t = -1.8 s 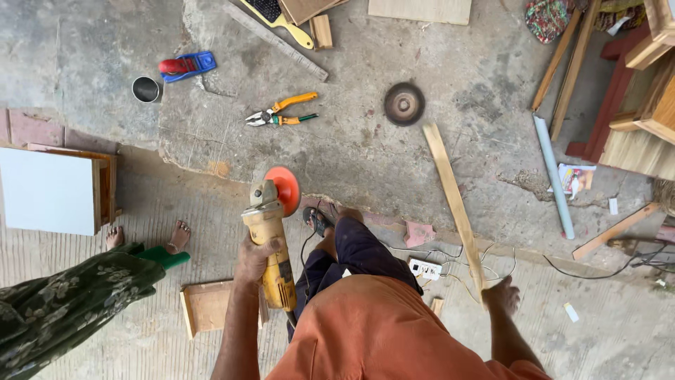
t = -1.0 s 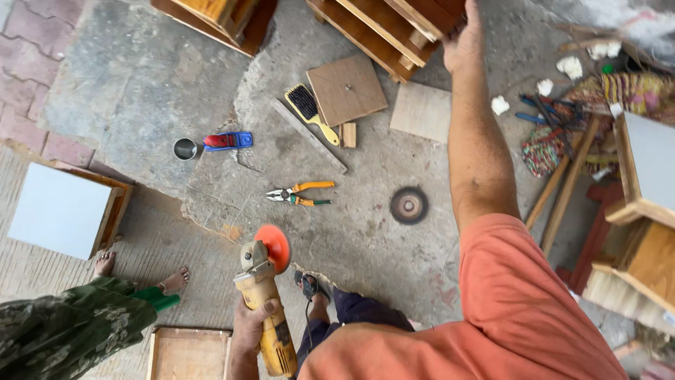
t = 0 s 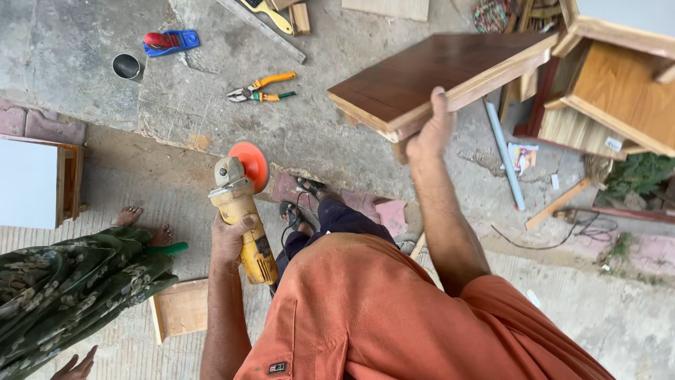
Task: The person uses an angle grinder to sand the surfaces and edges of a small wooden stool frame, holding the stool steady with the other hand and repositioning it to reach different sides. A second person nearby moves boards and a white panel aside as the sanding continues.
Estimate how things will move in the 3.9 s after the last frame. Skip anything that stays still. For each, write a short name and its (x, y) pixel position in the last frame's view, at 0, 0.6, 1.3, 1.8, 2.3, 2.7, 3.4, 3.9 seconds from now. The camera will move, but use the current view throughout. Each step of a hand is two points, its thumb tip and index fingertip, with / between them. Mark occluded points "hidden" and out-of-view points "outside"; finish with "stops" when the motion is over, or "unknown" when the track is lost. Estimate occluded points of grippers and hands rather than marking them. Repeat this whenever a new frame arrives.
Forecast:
yellow angle grinder with orange disc: (241, 211) (223, 228) (299, 185) (304, 177) (316, 167) (347, 169) (354, 166) (417, 154)
small wooden stool with dark brown top: (438, 80) (409, 127) (384, 119) (386, 119) (397, 111) (394, 112) (384, 120) (379, 120)
left hand: (253, 217)/(242, 202) (236, 237)/(230, 215) (318, 200)/(291, 177) (326, 189)/(296, 169) (339, 183)/(300, 160) (369, 186)/(332, 160) (374, 189)/(345, 164) (429, 183)/(403, 141)
right hand: (438, 90)/(442, 84) (416, 153)/(436, 144) (466, 142)/(449, 135) (456, 132)/(435, 130) (464, 121)/(447, 118) (459, 124)/(438, 122) (457, 131)/(438, 130) (455, 130)/(440, 128)

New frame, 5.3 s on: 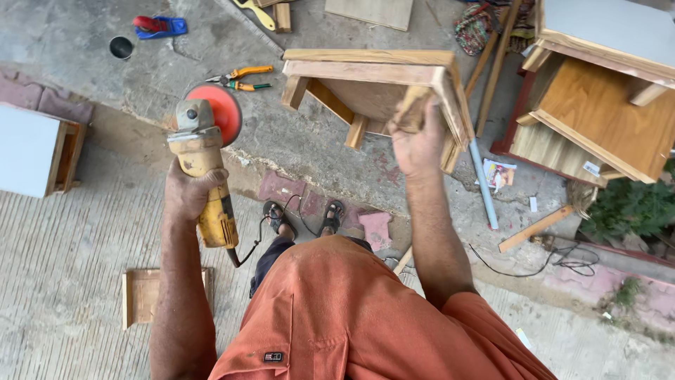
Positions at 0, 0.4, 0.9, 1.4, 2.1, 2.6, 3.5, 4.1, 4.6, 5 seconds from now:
yellow angle grinder with orange disc: (202, 160) (191, 170) (186, 171) (189, 171) (239, 163) (264, 164) (294, 157) (369, 149) (295, 145) (190, 163)
small wooden stool with dark brown top: (374, 95) (372, 103) (355, 124) (353, 123) (344, 125) (343, 122) (338, 126) (322, 123) (339, 122) (344, 124)
left hand: (222, 174)/(206, 155) (209, 180)/(193, 162) (207, 182)/(187, 162) (214, 186)/(189, 162) (261, 181)/(235, 162) (287, 186)/(260, 161) (311, 184)/(287, 155) (376, 180)/(354, 136) (310, 170)/(289, 142) (213, 174)/(194, 156)
right hand: (432, 103)/(414, 91) (304, 87)/(311, 77) (359, 135)/(337, 115) (442, 178)/(416, 154) (414, 152)/(400, 146) (412, 150)/(398, 144) (408, 151)/(391, 145) (403, 148)/(386, 141) (406, 151)/(386, 144) (419, 147)/(402, 141)

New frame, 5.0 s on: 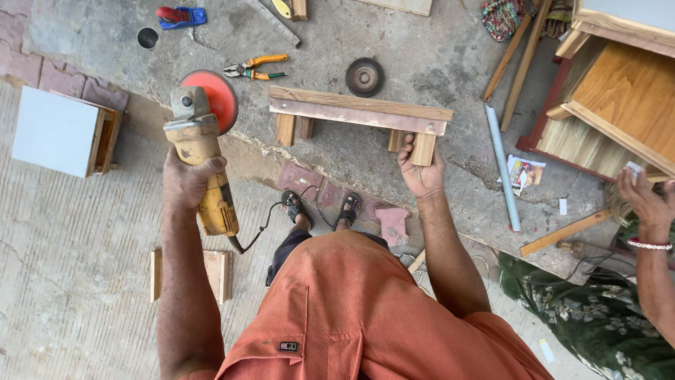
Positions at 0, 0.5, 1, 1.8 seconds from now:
yellow angle grinder with orange disc: (200, 151) (202, 179) (190, 176) (262, 139)
small wooden stool with dark brown top: (359, 114) (408, 81) (409, 105) (392, 122)
left hand: (222, 162)/(205, 144) (216, 187)/(206, 171) (206, 185)/(196, 168) (279, 161)/(260, 135)
right hand: (436, 140)/(418, 133) (447, 78)/(436, 64) (347, 92)/(359, 80) (437, 190)/(449, 181)

